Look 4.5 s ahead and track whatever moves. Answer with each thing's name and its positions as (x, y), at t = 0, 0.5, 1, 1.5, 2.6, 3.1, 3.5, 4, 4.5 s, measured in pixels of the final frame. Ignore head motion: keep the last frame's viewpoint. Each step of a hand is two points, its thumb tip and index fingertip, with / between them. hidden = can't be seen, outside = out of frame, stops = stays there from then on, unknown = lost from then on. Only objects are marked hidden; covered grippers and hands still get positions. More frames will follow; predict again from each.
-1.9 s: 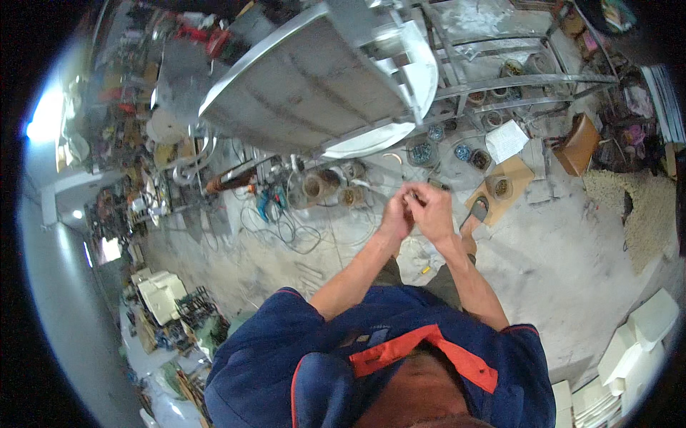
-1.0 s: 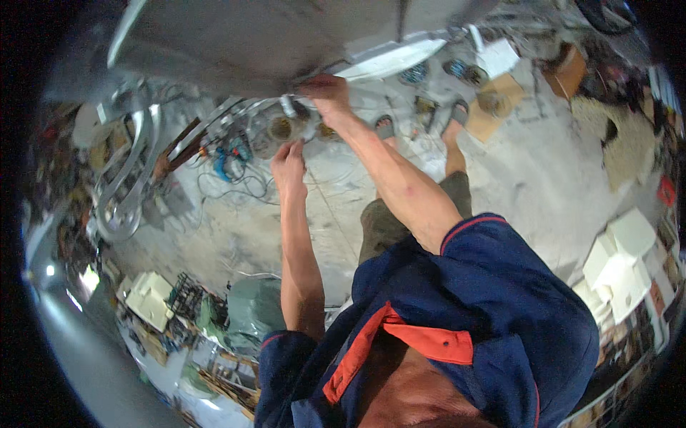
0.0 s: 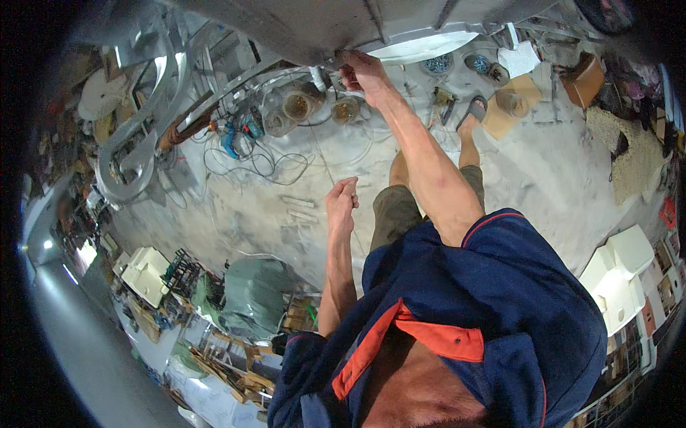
left hand: (352, 183)/(358, 181) (356, 191)/(360, 189) (349, 192)/(352, 187) (346, 188)/(344, 193) (454, 16)/(454, 19) (446, 12)/(449, 18) (450, 30)/(449, 25) (455, 92)/(453, 93) (447, 77)/(447, 78)
right hand: (345, 56)/(340, 69) (345, 47)/(342, 60) (340, 51)/(338, 65) (324, 52)/(331, 47) (540, 184)/(535, 184) (551, 178)/(547, 178) (553, 170)/(551, 168) (498, 72)/(497, 36) (486, 51)/(487, 38)

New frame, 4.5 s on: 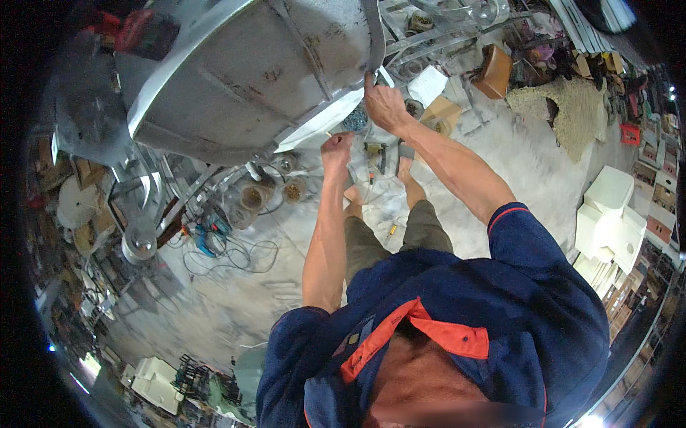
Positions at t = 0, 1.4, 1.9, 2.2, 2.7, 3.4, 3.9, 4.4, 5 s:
steel wrench: hidden hidden hidden hidden hidden hidden hidden (552, 71) (594, 168)
left hand: (352, 135)/(353, 136) (375, 156)/(367, 163) (487, 168)/(480, 172) (548, 84)/(543, 86) (575, 88)/(572, 89) (540, 69)/(539, 68) (539, 70)/(538, 68) (557, 88)/(557, 87) (599, 183)/(594, 181)
right hand: (374, 100)/(372, 88) (533, 266)/(530, 265) (572, 199)/(570, 195) (582, 186)/(579, 184) (585, 151)/(586, 149) (585, 148)/(587, 148) (585, 149)/(587, 149) (583, 148)/(584, 146) (596, 169)/(593, 168)

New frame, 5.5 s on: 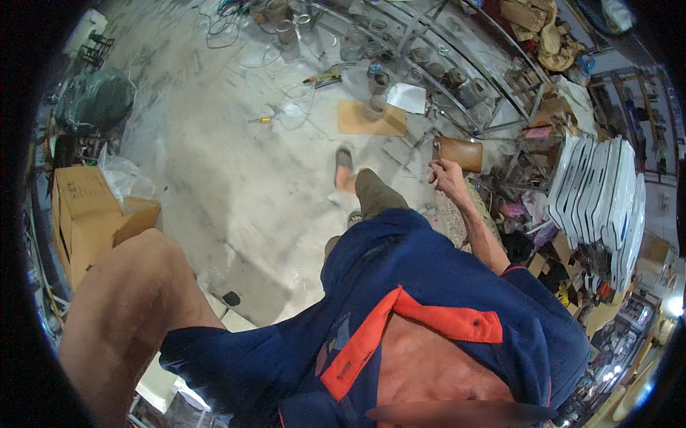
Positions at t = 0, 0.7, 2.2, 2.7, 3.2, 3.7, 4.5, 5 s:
steel wrench: (437, 158) (408, 45) outside outside outside outside outside outside
right hand: (434, 167)/(431, 171) (407, 48)/(410, 51) outside outside outside outside outside outside

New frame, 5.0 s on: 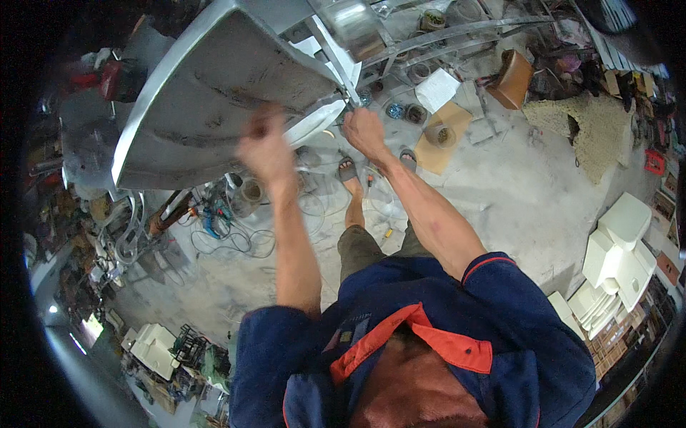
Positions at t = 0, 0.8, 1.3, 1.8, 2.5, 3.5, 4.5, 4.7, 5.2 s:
steel wrench: (348, 104) (353, 110) (322, 176) (262, 172) (250, 170) (269, 169) (263, 174) (262, 169) (248, 175)
left hand: (272, 116)/(272, 115) (150, 148)/(147, 132) (277, 223)/(279, 221) (222, 195)/(224, 188) (272, 230)/(276, 227) (295, 266)/(297, 266) (245, 220)/(248, 216) (217, 188)/(217, 185) (204, 165)/(197, 161)
right hand: (350, 119)/(355, 125) (357, 117)/(357, 126) (329, 177)/(329, 179) (269, 181)/(268, 175) (256, 178)/(262, 176) (272, 175)/(271, 170) (267, 183)/(265, 179) (265, 177)/(262, 174) (251, 180)/(254, 187)

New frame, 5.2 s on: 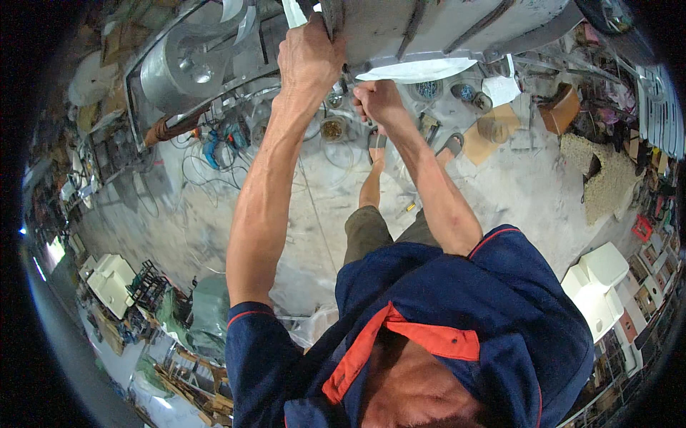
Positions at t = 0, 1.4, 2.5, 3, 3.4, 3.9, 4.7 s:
ribbed metal footrest plate: (445, 27) (445, 27) (445, 27) (445, 27) outside (455, 17) (448, 130)
steel wrench: (355, 86) (357, 93) (351, 89) (372, 91) outside outside (475, 204)
left hand: (340, 38)/(324, 30) (341, 41)/(324, 33) (338, 44)/(325, 33) (316, 80)/(319, 78) (365, 179)/(373, 165) (351, 216)/(357, 201) (371, 246)/(369, 237)
right hand: (357, 92)/(355, 103) (360, 104)/(354, 109) (354, 97)/(350, 98) (366, 106)/(367, 112) outside outside (456, 203)/(449, 206)

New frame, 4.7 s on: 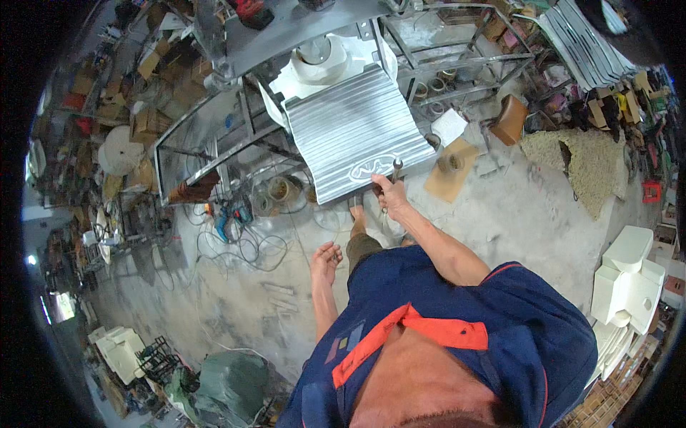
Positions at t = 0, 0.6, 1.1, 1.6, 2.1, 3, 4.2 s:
ribbed metal footrest plate: (357, 134) (354, 132) (356, 130) (356, 130) (356, 130) (355, 134) (303, 138)
steel wrench: (393, 177) (397, 169) (354, 262) (288, 294) (317, 270) (481, 219) (443, 155)
left hand: (332, 248)/(331, 243) (350, 235)/(350, 230) (350, 258)/(354, 254) (299, 291)/(302, 286) (282, 276)/(281, 273) (363, 193)/(370, 160) (299, 203)/(293, 192)
right hand: (374, 177)/(375, 185) (378, 171)/(385, 182) (349, 268)/(350, 261) (293, 298)/(292, 292) (318, 279)/(321, 276) (471, 227)/(469, 230) (435, 153)/(434, 151)

